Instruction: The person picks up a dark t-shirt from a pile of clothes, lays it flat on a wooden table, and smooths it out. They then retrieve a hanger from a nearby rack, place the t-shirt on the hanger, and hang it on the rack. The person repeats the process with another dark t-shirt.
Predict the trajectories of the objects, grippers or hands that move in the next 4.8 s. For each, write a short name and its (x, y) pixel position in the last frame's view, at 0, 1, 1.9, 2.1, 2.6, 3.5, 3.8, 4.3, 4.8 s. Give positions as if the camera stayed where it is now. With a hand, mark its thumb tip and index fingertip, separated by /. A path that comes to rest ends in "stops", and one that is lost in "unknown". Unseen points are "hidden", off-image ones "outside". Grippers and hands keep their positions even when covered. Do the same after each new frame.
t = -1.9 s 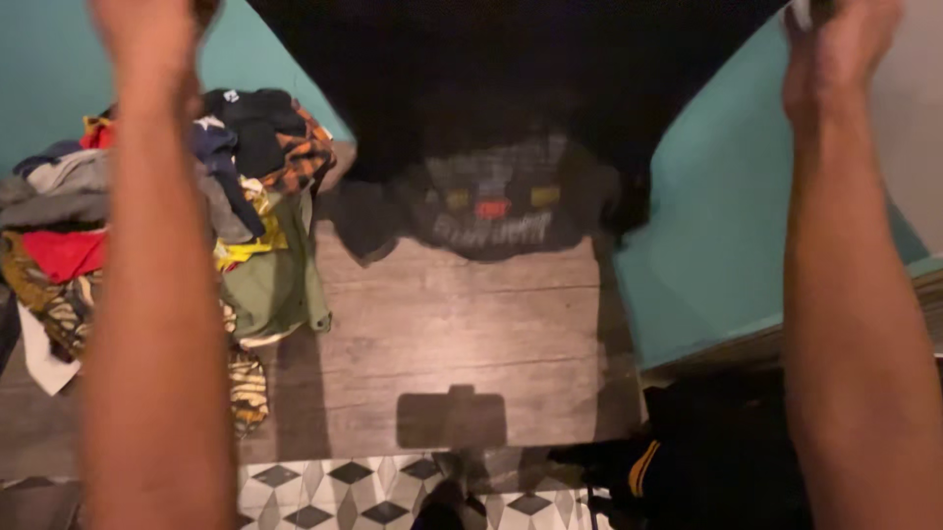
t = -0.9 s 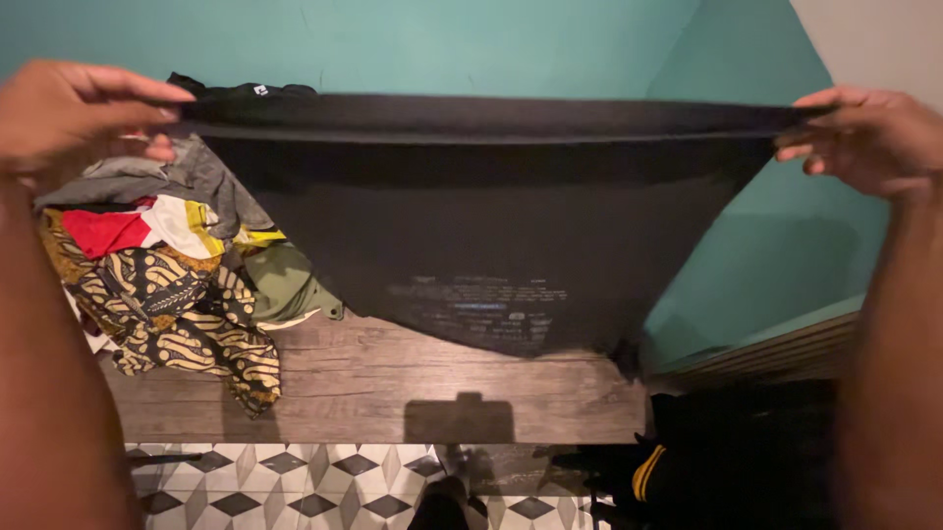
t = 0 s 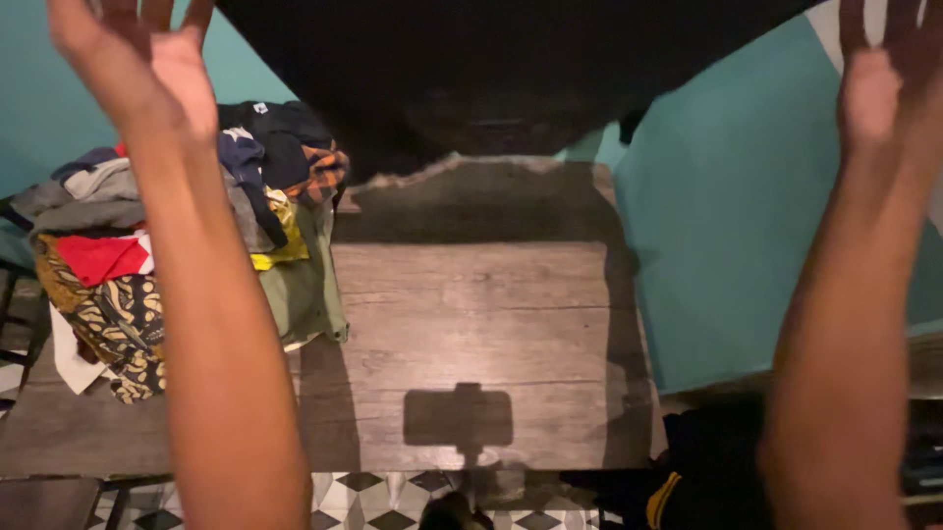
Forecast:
black DWP graphic t-shirt: hidden (498, 246) (510, 270) (512, 273) (505, 280) (501, 288) (496, 299) stops

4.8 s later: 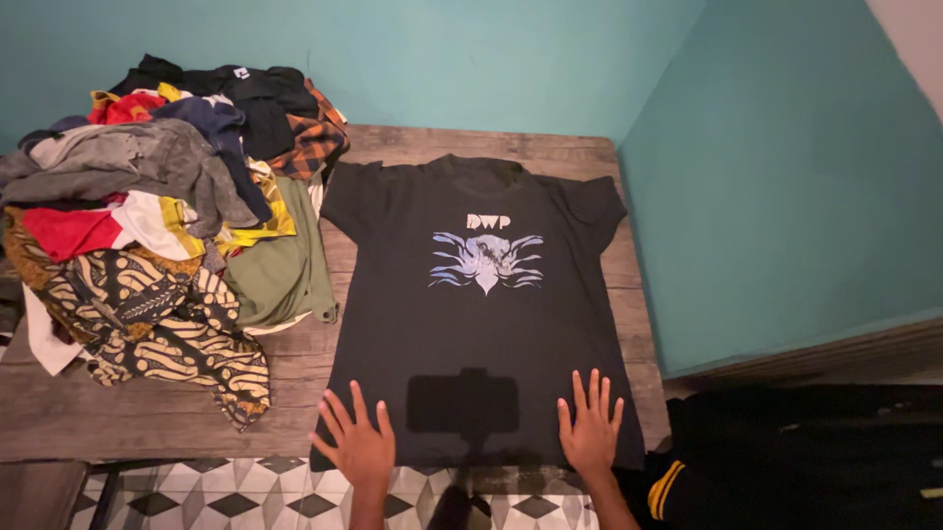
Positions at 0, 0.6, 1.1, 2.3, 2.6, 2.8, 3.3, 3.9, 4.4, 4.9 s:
black DWP graphic t-shirt: (482, 306) (482, 306) (482, 306) (482, 306) (482, 306) (482, 306) (460, 283) (461, 262) (467, 251) (470, 240)
left hand: (383, 403)/(351, 381) (415, 403)/(392, 375) (407, 413)/(379, 386) (479, 274)/(460, 255) (517, 225)/(505, 203) (523, 190)/(514, 168) (509, 127)/(492, 125) (506, 117)/(491, 112) (537, 158)/(530, 129) (536, 155)/(529, 132)
right hand: (562, 403)/(579, 373) (557, 395)/(573, 365) (555, 392)/(571, 364) (519, 280)/(528, 254) (528, 255)/(534, 243) (571, 196)/(578, 187) (590, 172)/(610, 150) (597, 167)/(604, 137) (574, 122)/(580, 110) (580, 114)/(586, 103)

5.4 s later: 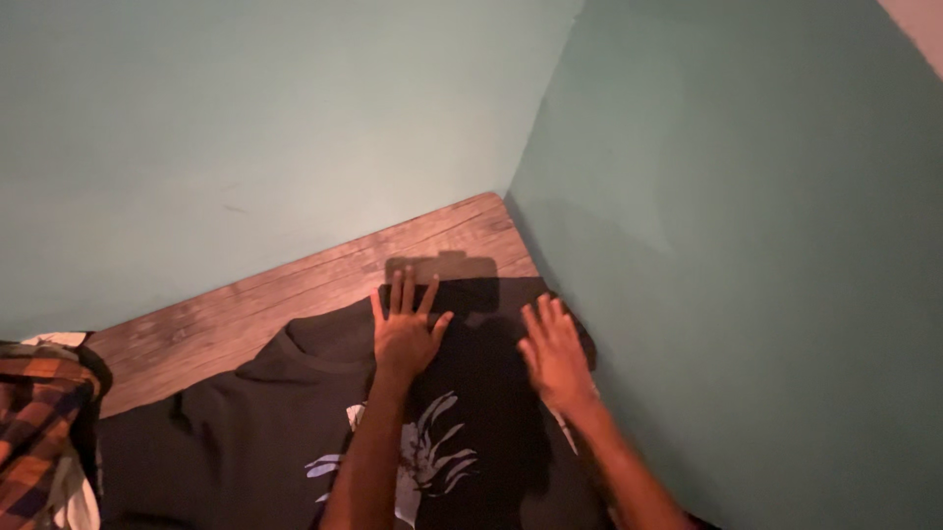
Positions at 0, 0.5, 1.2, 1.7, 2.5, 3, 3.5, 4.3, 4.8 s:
black DWP graphic t-shirt: (402, 477) (403, 478) (446, 501) (456, 504) (464, 504) (464, 504) (444, 479) (430, 486) (465, 504)
left hand: (452, 316)/(436, 276) (447, 317)/(429, 277) (405, 449)/(384, 417) (415, 359)/(408, 347) (320, 524)/(280, 505) (278, 450)/(238, 425) (262, 452)/(218, 431) (269, 419)/(240, 393) (354, 439)/(324, 405)
right hand: (523, 344)/(529, 307) (544, 346)/(565, 317) (489, 445)/(497, 403) (502, 500)/(519, 453) (519, 509)/(522, 464) (497, 493)/(510, 459) (343, 337)/(357, 331) (334, 424)/(333, 394) (463, 343)/(461, 303)

